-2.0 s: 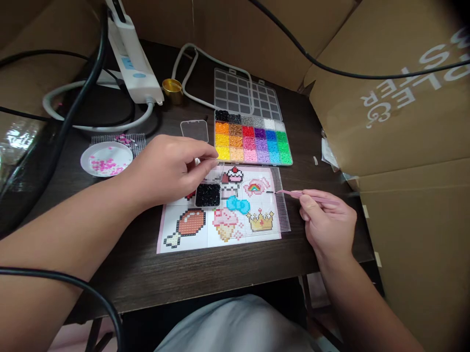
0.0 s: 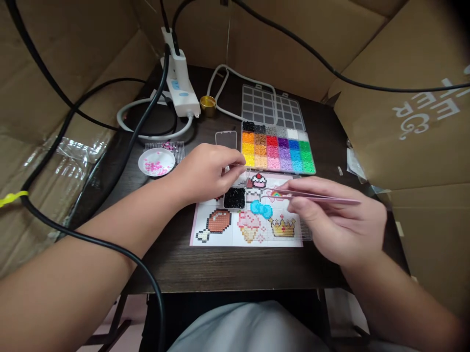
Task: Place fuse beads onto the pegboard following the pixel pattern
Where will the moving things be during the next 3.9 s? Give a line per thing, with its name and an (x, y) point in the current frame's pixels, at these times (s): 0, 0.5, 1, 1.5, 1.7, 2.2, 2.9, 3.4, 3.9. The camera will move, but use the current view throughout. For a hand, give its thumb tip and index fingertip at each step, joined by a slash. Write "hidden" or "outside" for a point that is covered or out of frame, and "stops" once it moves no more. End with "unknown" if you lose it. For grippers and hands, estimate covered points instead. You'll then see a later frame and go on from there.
pink tweezers: (312, 197) (271, 202) (270, 201) (269, 201) (269, 201) (270, 200) (268, 203) (266, 204) (272, 201)
right hand: (291, 199)/(285, 189) (260, 202)/(254, 202) (259, 200)/(255, 198) (258, 200)/(254, 199) (258, 201)/(253, 201) (259, 201)/(255, 200) (256, 203)/(252, 202) (254, 204)/(249, 205) (261, 201)/(256, 199)

